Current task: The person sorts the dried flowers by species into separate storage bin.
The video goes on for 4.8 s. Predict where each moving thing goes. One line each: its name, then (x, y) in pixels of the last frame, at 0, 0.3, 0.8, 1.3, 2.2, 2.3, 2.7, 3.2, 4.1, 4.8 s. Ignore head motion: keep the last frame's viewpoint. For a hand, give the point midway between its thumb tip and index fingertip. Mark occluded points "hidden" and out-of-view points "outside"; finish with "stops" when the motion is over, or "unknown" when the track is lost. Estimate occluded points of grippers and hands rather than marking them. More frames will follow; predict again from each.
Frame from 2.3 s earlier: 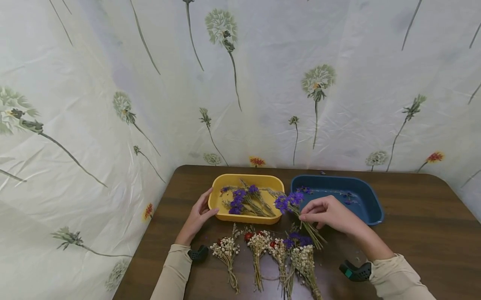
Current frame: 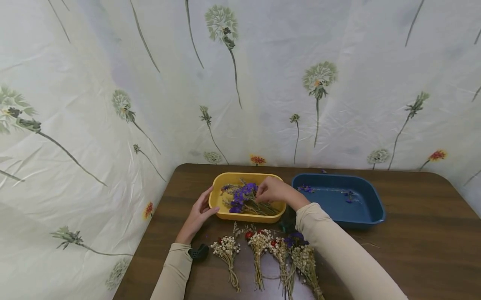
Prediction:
right hand: (266, 199) (270, 195) (285, 197) (306, 218) (317, 254) (316, 253) (315, 249) (310, 251) (309, 244) (315, 233)

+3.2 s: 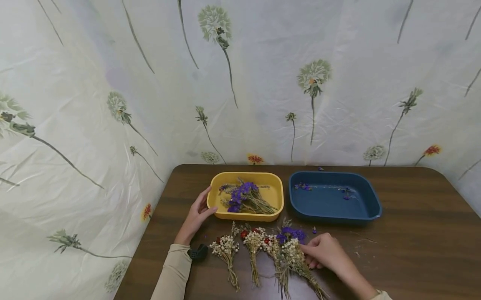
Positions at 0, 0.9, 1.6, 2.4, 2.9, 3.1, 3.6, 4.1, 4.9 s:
purple dried flower bunch: (289, 237) (288, 236) (296, 233) (299, 233) (298, 232) (298, 229) (301, 232) (294, 218) (273, 187)
white dried flower bunch: (298, 260) (297, 259) (308, 258) outside stops
right hand: (309, 248) (307, 241) (312, 230) (311, 224) (307, 221) (308, 221) (311, 224) (304, 214) (281, 185)

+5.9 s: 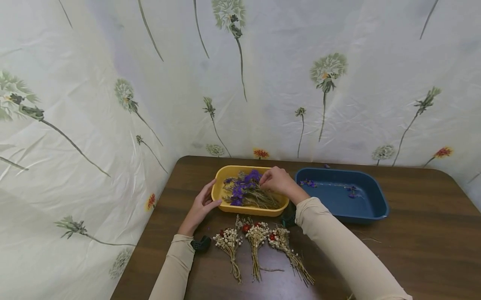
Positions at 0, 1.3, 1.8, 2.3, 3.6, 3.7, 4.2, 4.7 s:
right hand: (269, 185) (278, 181) (310, 178) (366, 182) (383, 203) stops

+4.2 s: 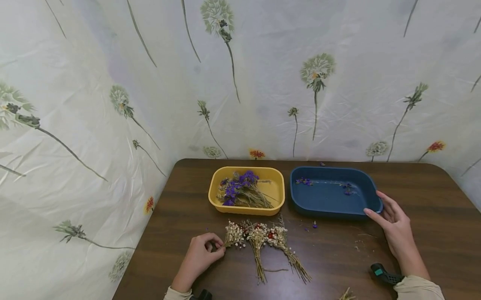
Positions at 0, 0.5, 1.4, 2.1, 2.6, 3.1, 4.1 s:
white and red dried flower bunch: (231, 239) (231, 239) (231, 241) (227, 230) (240, 221) (266, 209) (287, 194)
left hand: (235, 244) (236, 244) (234, 247) (232, 239) (244, 230) (267, 218) (287, 203)

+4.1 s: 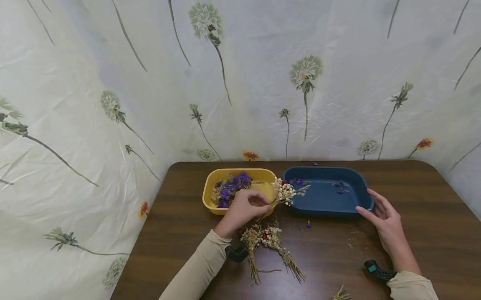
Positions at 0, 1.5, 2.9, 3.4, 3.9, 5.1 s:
white dried flower bunch: (341, 294) (341, 294) (341, 294) (341, 294) (341, 294) (333, 285)
white and red dried flower bunch: (280, 194) (317, 189) (320, 197) stops
left hand: (280, 203) (317, 192) (321, 200) (325, 236) (324, 292) (326, 277)

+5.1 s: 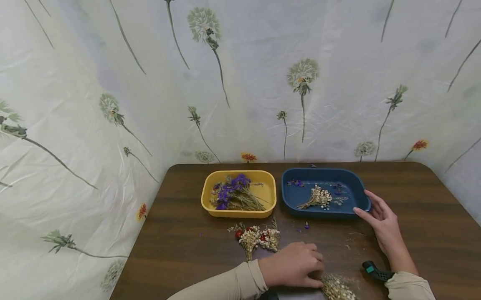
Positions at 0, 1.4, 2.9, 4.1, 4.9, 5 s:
white dried flower bunch: (331, 286) (322, 261) (310, 194) (316, 193) stops
left hand: (325, 278) (320, 261) (308, 196) (315, 190) stops

